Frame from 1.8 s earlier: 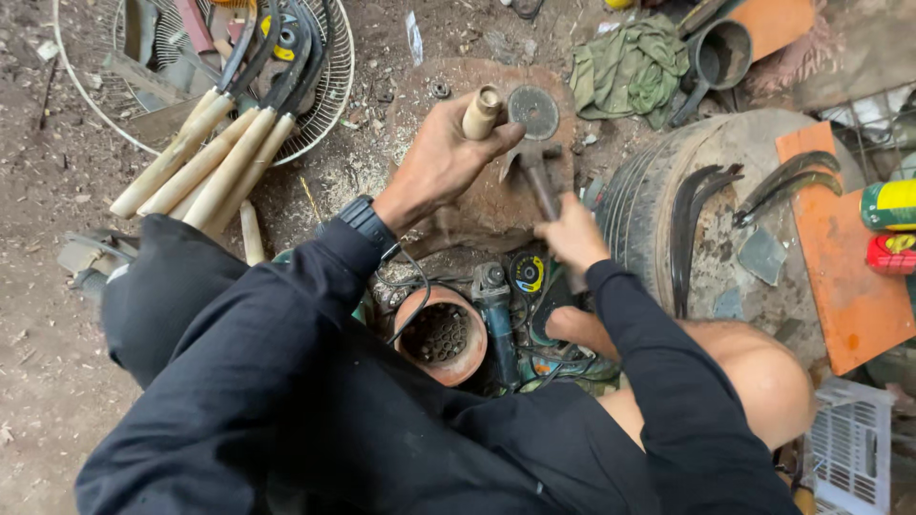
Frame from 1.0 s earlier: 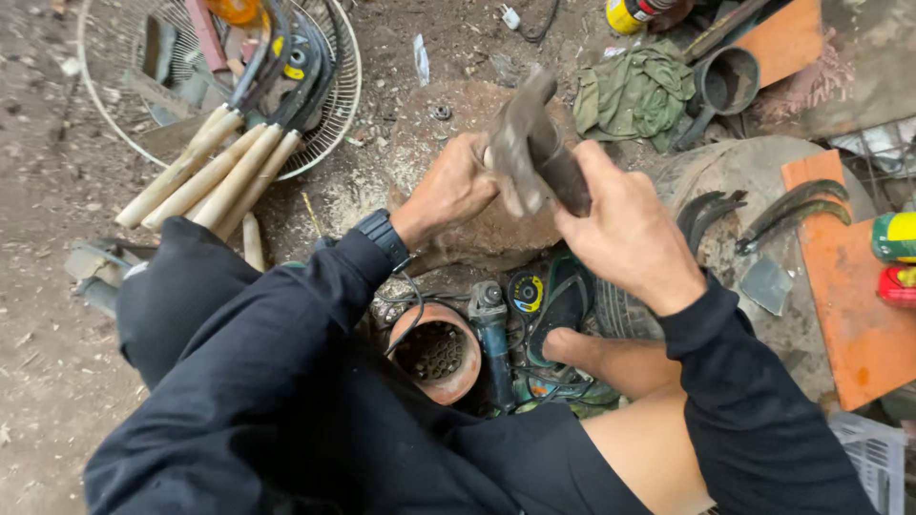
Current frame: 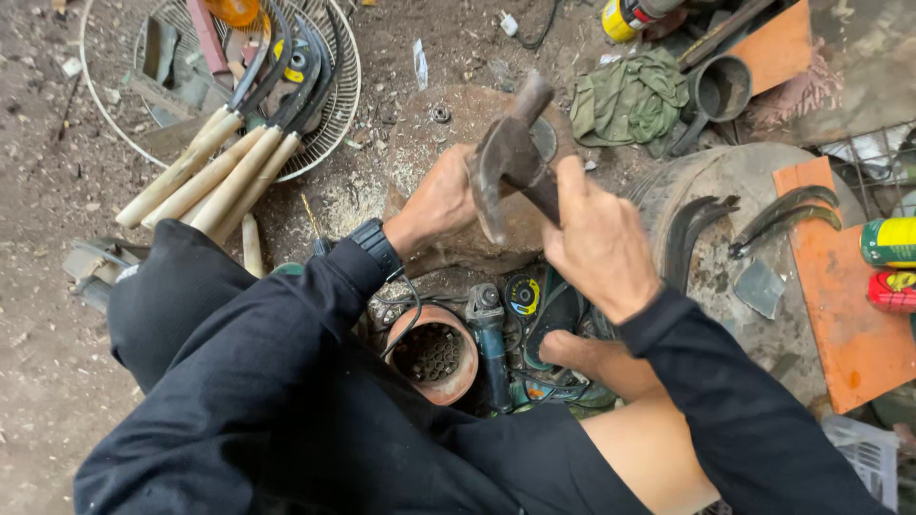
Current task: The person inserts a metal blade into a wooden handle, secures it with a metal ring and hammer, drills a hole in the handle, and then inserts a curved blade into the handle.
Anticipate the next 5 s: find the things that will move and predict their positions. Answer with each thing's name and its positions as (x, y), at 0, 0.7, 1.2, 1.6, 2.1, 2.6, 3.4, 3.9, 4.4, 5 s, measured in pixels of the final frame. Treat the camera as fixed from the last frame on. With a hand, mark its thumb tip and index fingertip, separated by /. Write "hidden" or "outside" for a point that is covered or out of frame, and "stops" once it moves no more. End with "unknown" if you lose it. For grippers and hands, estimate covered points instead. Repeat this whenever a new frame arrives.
wooden handle with metal ring: hidden (466, 196) (492, 153) (496, 160) (500, 168) (472, 205) (500, 151) (490, 174) (481, 197) (512, 159)
claw hammer: (527, 172) (628, 181) (653, 157) (519, 174) (567, 162) (634, 206) (607, 151) (539, 163) (646, 202) (703, 152)
left hand: (513, 183)/(515, 179) (515, 140)/(508, 145) (532, 168)/(523, 176) (517, 192)/(512, 179) (522, 188)/(510, 193) (530, 154)/(512, 150) (537, 171)/(528, 176) (527, 181)/(525, 185) (539, 148)/(519, 147) (549, 182)/(530, 187)
right hand: (564, 203)/(565, 177) (577, 180)/(598, 156) (615, 166)/(646, 125) (521, 204)/(547, 172) (540, 187)/(568, 143) (584, 179)/(602, 157) (574, 172)/(605, 142) (541, 196)/(556, 159) (599, 184)/(614, 159) (650, 157)/(685, 126)

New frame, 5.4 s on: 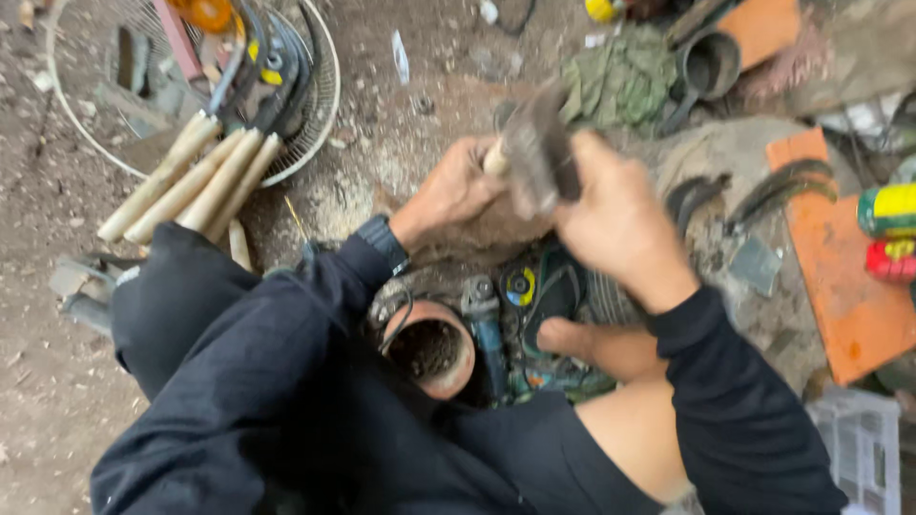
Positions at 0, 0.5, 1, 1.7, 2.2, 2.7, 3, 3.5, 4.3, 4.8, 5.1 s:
wooden handle with metal ring: (495, 160) (460, 194) (463, 174) (469, 169) (457, 180) (496, 150) (487, 142) (457, 199) (478, 146) (471, 132) (456, 168)
claw hammer: (547, 157) (628, 197) (607, 201) (607, 204) (604, 203) (597, 132) (559, 139) (614, 195) (599, 138) (587, 143) (603, 207)
left hand: (522, 182)/(523, 173) (516, 141)/(502, 139) (500, 146)/(494, 108) (495, 127)/(496, 110) (508, 137)/(499, 109) (526, 171)/(521, 171) (515, 163)/(517, 155) (513, 136)/(501, 133) (514, 163)/(520, 160) (504, 154)/(501, 138) (505, 128)/(491, 120)
right hand: (552, 189)/(568, 160) (580, 178)/(595, 153) (554, 187)/(569, 156) (554, 188)/(571, 167) (553, 183)/(572, 159) (568, 164)/(608, 105) (542, 170)/(565, 142) (567, 179)/(580, 155) (560, 152)/(592, 112) (559, 168)/(571, 142) (554, 187)/(565, 167)

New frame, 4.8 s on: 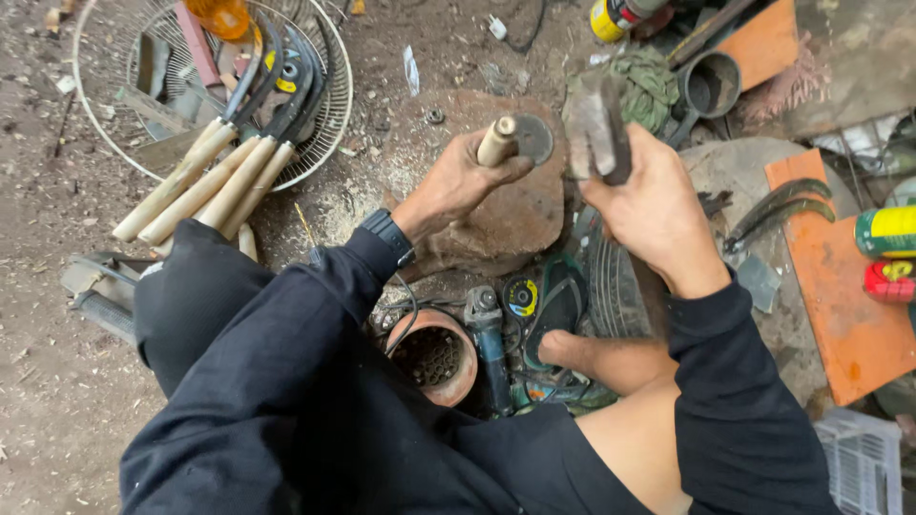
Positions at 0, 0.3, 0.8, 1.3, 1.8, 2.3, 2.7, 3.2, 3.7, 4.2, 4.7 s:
wooden handle with metal ring: (497, 142) (481, 176) (498, 135) (500, 167) (487, 180) (488, 199) (507, 157) (506, 150) (479, 183) (472, 188) (466, 194)
claw hammer: (613, 157) (624, 221) (624, 177) (549, 157) (610, 226) (565, 233) (680, 127) (600, 158) (592, 181) (533, 164) (625, 210)
left hand: (527, 165)/(525, 149) (532, 139)/(517, 131) (534, 155)/(529, 155) (521, 192)/(530, 190) (534, 152)/(523, 157) (538, 156)/(536, 159) (540, 181)/(530, 179) (533, 172)/(529, 166) (529, 151)/(523, 155) (525, 182)/(533, 176) (518, 145)/(502, 160)
right hand: (583, 181)/(596, 156) (577, 199)/(588, 180) (577, 182)/(595, 162) (564, 191)/(584, 158) (568, 197)/(581, 185) (536, 225)/(551, 211) (628, 151)/(659, 129) (580, 186)/(597, 160) (563, 193)/(578, 172) (549, 192)/(569, 163) (578, 186)/(591, 168)

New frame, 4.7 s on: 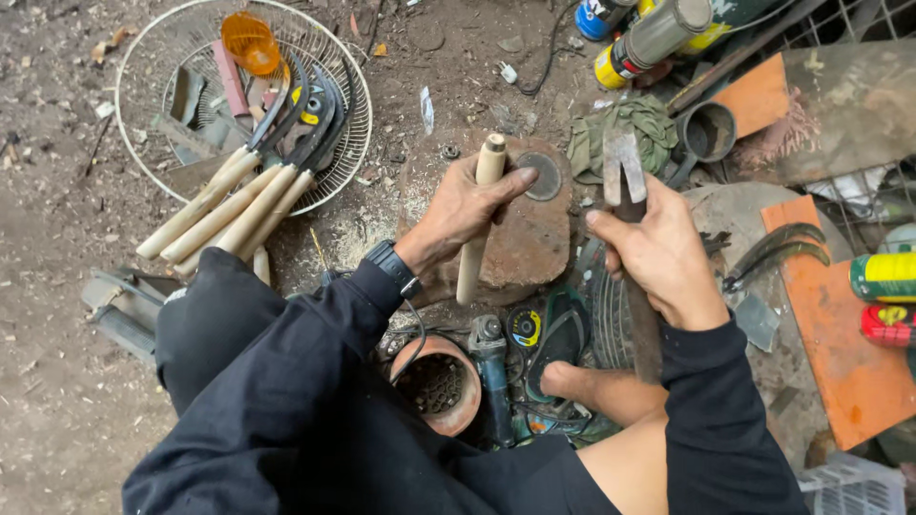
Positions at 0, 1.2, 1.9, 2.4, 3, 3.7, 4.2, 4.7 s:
wooden handle with metal ring: (479, 217) (530, 201) (487, 215) (494, 200) (497, 190) (488, 226) (513, 184) (496, 187)
claw hammer: (633, 240) (618, 207) (633, 222) (624, 217) (547, 201) (630, 227) (609, 180) (613, 199)
left hand: (532, 174)/(515, 187) (555, 215)/(542, 214) (537, 174)/(518, 192) (545, 185)/(534, 194) (534, 206)/(544, 198) (540, 175)/(528, 180) (546, 201)/(539, 204) (540, 184)/(527, 185)
right hand: (588, 215)/(601, 199) (583, 211)/(619, 179) (594, 224)/(614, 203) (589, 225)/(607, 197) (554, 229)/(574, 197) (584, 222)/(598, 198) (578, 204)/(603, 181) (585, 206)/(602, 187)

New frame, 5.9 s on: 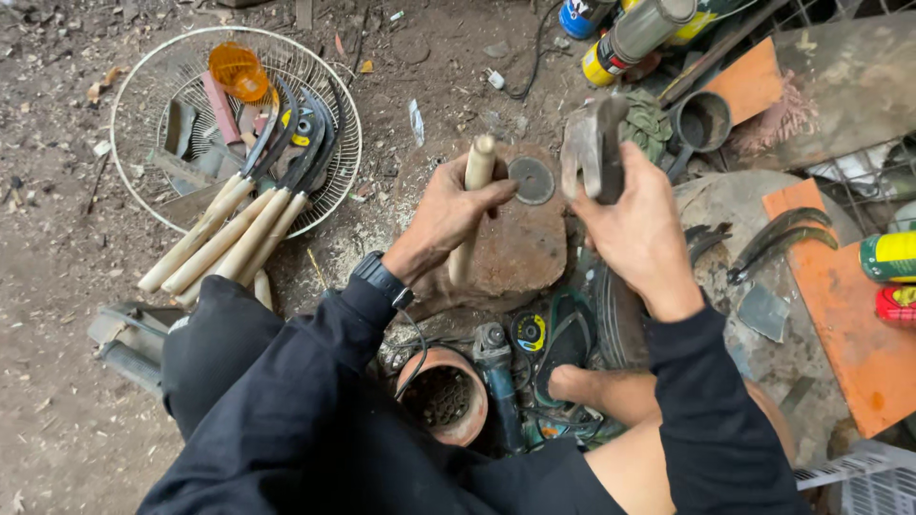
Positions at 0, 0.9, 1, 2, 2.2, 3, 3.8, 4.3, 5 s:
wooden handle with metal ring: (471, 206) (470, 199) (471, 201) (493, 189) (485, 171) (476, 211) (461, 228) (404, 168) (345, 177)
claw hammer: (607, 183) (584, 257) (576, 259) (563, 195) (614, 201) (559, 228) (530, 232) (507, 289) (482, 280)
teal electric drill: hidden hidden hidden hidden hidden hidden (285, 318) (285, 318) (354, 350)
left hand: (520, 175)/(513, 174) (516, 172)/(501, 168) (517, 170)/(502, 165) (518, 203)/(518, 209) (522, 183)/(508, 189) (513, 172)/(512, 156) (500, 177)/(503, 177) (436, 184)/(424, 155) (356, 195)/(319, 103)
right hand: (567, 178)/(590, 153) (548, 215)/(556, 204) (543, 220)/(551, 212) (541, 205)/(556, 176) (566, 207)/(575, 181) (534, 228)/(544, 211) (523, 257)/(541, 237) (495, 273)/(493, 252) (376, 382)/(388, 344)

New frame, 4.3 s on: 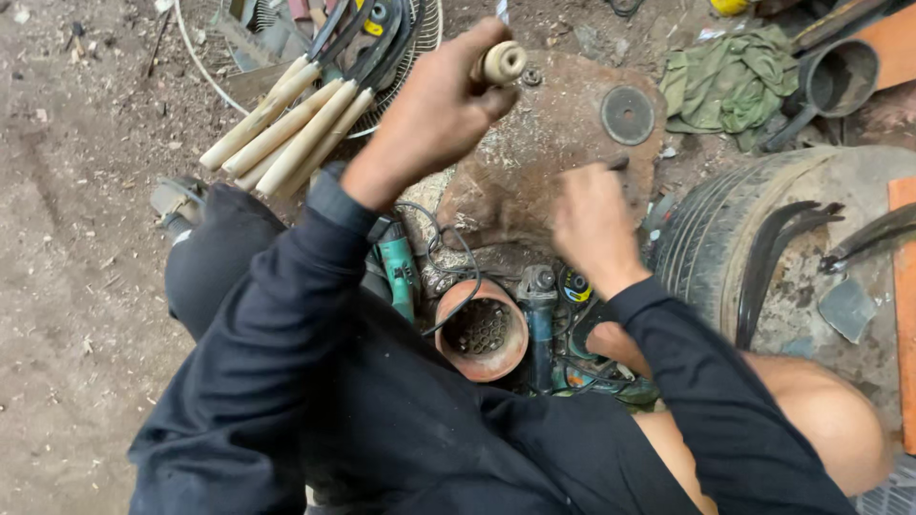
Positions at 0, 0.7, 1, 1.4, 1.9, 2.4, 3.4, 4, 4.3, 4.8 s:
wooden handle with metal ring: (498, 64) (444, 55) (407, 28) outside outside outside outside outside outside outside
claw hammer: (608, 215) (596, 195) stops
teal electric drill: (396, 265) (398, 266) (405, 253) (434, 243) (603, 234) (549, 240) (543, 271) (542, 262) (533, 262) (545, 265)
left hand: (533, 88)/(523, 51) (454, 78)/outside (425, 4)/outside outside outside outside outside outside outside outside
right hand: (558, 210)/(562, 187) (409, 304)/(425, 270) (415, 277)/(416, 249) (491, 286)/(492, 238) (554, 297)/(600, 225) (538, 300)/(577, 222) (558, 311)/(574, 237) (542, 311)/(558, 239) (539, 314)/(556, 232) (555, 309)/(564, 229)

